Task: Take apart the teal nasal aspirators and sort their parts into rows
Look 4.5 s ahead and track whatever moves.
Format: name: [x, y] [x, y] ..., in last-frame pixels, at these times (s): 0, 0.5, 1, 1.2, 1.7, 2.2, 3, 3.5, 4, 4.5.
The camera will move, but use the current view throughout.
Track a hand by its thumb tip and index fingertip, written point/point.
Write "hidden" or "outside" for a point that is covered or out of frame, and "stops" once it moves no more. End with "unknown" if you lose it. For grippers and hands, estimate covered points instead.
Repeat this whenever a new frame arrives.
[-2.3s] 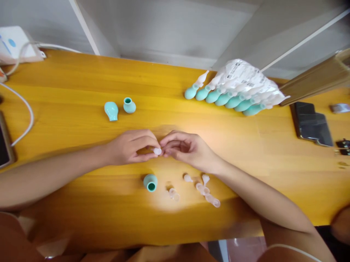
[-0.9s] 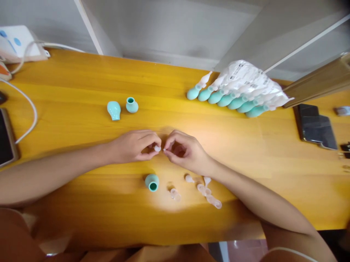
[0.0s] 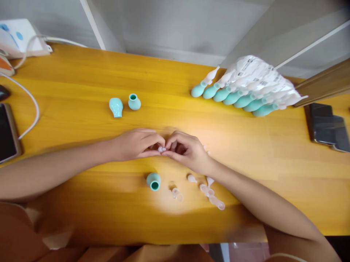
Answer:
white silicone nozzle tip: [161, 149] [161, 151] [161, 147] [161, 146] [161, 147] [161, 147] [160, 142] stops
clear plastic connector tube: [207, 191] [207, 191] [207, 191] [207, 191] [207, 191] [207, 191] [207, 191] [207, 191] [207, 191] [208, 207]
left hand: [162, 153]/[160, 148] [161, 154]/[162, 152] [162, 151]/[160, 147] [162, 150]/[160, 146] [162, 150]/[160, 147] [162, 150]/[160, 147] [160, 143]/[161, 144] [161, 142]/[163, 141] [160, 142]/[163, 139] [160, 142]/[163, 138]
right hand: [162, 154]/[165, 150] [161, 156]/[165, 151] [166, 150]/[166, 148] [167, 150]/[166, 147] [167, 150]/[166, 148] [167, 150]/[165, 149] [194, 124]/[191, 126] [206, 192]/[204, 180] [220, 215]/[218, 201] [218, 213]/[205, 204]

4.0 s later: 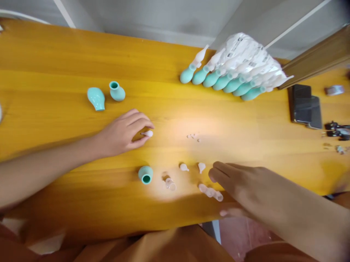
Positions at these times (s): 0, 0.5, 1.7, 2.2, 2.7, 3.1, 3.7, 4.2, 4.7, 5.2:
white silicone nozzle tip: [148, 134] [147, 135] [122, 132] stops
clear plastic connector tube: [206, 190] [199, 191] [151, 135] [148, 136] [147, 135] [147, 134] [147, 136] [145, 131] stops
clear plastic connector tube: [217, 195] hidden [162, 134] stops
left hand: [149, 135]/[152, 131] [149, 135]/[152, 130] [151, 139]/[154, 132] [151, 139]/[151, 137] [151, 139]/[151, 136] [148, 139]/[149, 137] [148, 141]/[148, 140] [147, 140]/[142, 134] stops
right hand: [210, 199]/[208, 186] [209, 196]/[197, 190] [157, 139]/[158, 139] [206, 128]/[204, 129] [193, 136]/[193, 139] [176, 134]/[177, 136] [150, 142]/[151, 137] [152, 137]/[148, 132] [152, 137]/[144, 133] [153, 136]/[144, 134]

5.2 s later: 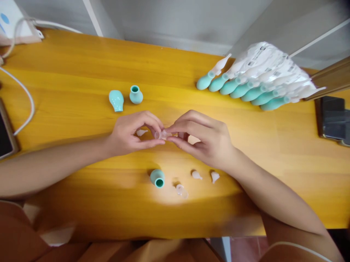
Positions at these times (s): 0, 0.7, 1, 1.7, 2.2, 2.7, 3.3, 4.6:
white silicone nozzle tip: [141, 132] [141, 132] [141, 132] hidden hidden [173, 121] [170, 121] [172, 124]
clear plastic connector tube: [161, 135] [158, 125] [147, 112] [141, 116] [143, 123] [155, 121] [154, 121] [160, 125]
left hand: [165, 144]/[161, 136] [161, 130]/[160, 120] [151, 117]/[148, 105] [146, 121]/[142, 111] [148, 126]/[144, 117] [156, 129]/[148, 121] [157, 129]/[160, 118] [161, 133]/[160, 126]
right hand: [171, 140]/[163, 137] [195, 120]/[185, 125] [184, 130]/[172, 131] [155, 140]/[146, 132] [144, 128]/[144, 130] [173, 129]/[170, 122] [173, 128]/[166, 118] [172, 129]/[175, 130]

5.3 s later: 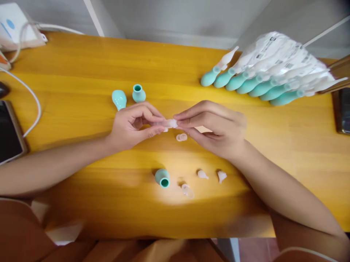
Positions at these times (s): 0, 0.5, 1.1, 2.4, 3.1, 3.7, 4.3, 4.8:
white silicone nozzle tip: [173, 124] [171, 125] [173, 127] [172, 128] [164, 127] [159, 120] [156, 118] [160, 116]
clear plastic connector tube: [165, 124] [164, 127] [165, 127] [164, 131] [157, 131] [157, 132] [170, 121] [171, 113]
teal aspirator bulb: [162, 178] [162, 178] [162, 178] [162, 178] [162, 178] [159, 184] [202, 139] [195, 108]
left hand: [166, 132]/[162, 128] [167, 134]/[161, 129] [167, 135]/[161, 129] [168, 134]/[175, 123] [163, 127]/[179, 124] [164, 129]/[167, 116] [162, 126]/[151, 118] [164, 120]/[154, 116]
right hand: [181, 129]/[174, 132] [180, 131]/[173, 134] [180, 131]/[176, 135] [184, 130]/[174, 132] [195, 168]/[187, 168] [162, 191]/[162, 182] [196, 149]/[190, 134] [185, 121]/[184, 104]

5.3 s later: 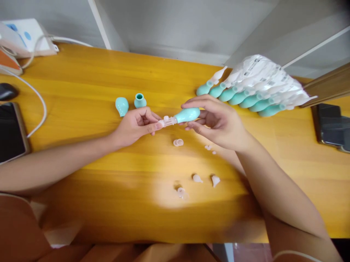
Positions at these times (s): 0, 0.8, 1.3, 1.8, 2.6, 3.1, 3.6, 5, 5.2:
white silicone nozzle tip: [160, 124] [161, 127] [161, 127] [162, 126] [162, 127] [162, 129] [161, 128] [334, 83] [320, 91]
clear plastic connector tube: [170, 121] [169, 124] [169, 124] [169, 124] [168, 126] [169, 127] [169, 127] [306, 95] [300, 98]
teal aspirator bulb: [188, 115] [188, 120] [187, 122] [188, 121] [187, 123] [186, 125] [185, 124] [267, 111] [273, 109]
left hand: [165, 127]/[153, 126] [167, 130]/[158, 128] [167, 131]/[158, 128] [168, 131]/[158, 128] [166, 133]/[158, 129] [166, 133]/[159, 129] [166, 134]/[160, 128] [161, 120]/[157, 119] [160, 119]/[157, 119]
right hand: [188, 123]/[181, 110] [187, 128]/[183, 117] [185, 132]/[182, 118] [185, 133]/[181, 118] [187, 127]/[179, 125] [187, 123]/[183, 131] [184, 122]/[183, 130] [253, 111]/[249, 110] [260, 111]/[272, 110]

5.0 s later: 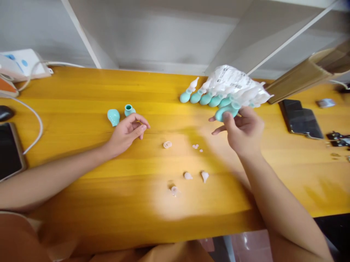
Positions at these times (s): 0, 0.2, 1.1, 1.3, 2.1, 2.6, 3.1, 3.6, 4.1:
white silicone nozzle tip: [254, 91] [260, 94] [276, 112] [271, 110] [268, 109] stops
clear plastic connector tube: [243, 100] [249, 100] [263, 115] [260, 114] stops
teal aspirator bulb: [227, 112] [237, 109] [249, 117] [246, 117] [245, 117] stops
left hand: [148, 126]/[146, 126] [148, 126]/[146, 126] [147, 127]/[147, 130] [148, 128]/[147, 130] [149, 129]/[147, 131] [149, 129]/[147, 131] [150, 131]/[148, 132] [154, 149]/[162, 136] [153, 156]/[168, 155]
right hand: [222, 112]/[221, 112] [231, 112]/[241, 110] [244, 121]/[251, 118] [242, 120]/[251, 117] [241, 121]/[250, 117] [241, 122]/[252, 117] [270, 124]/[279, 115] [204, 146]/[203, 145] [203, 181]/[211, 177]

